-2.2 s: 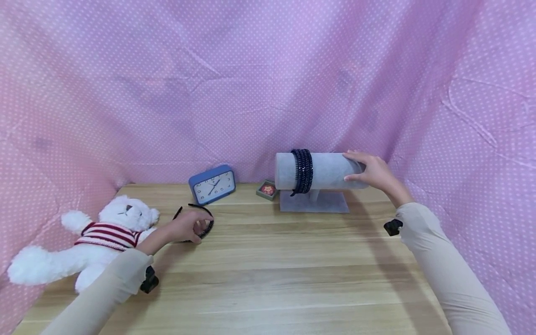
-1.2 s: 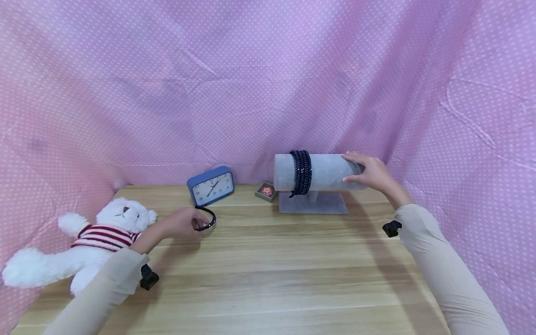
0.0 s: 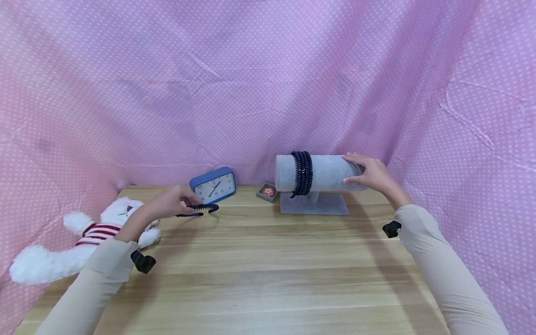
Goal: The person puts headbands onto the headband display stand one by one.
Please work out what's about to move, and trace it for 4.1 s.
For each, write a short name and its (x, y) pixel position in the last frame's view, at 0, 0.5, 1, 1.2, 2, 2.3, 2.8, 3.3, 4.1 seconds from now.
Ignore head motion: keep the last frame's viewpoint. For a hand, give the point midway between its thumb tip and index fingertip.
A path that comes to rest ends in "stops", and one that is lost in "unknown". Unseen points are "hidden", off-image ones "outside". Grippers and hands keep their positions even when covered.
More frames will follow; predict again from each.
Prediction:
black toothed headband: (204, 208) (210, 205) (218, 206) (225, 204) (237, 196) (243, 190) (257, 181) (271, 173) (285, 168)
left hand: (193, 210) (202, 204) (218, 206) (224, 204) (233, 195) (239, 189) (253, 179) (267, 169) (280, 161)

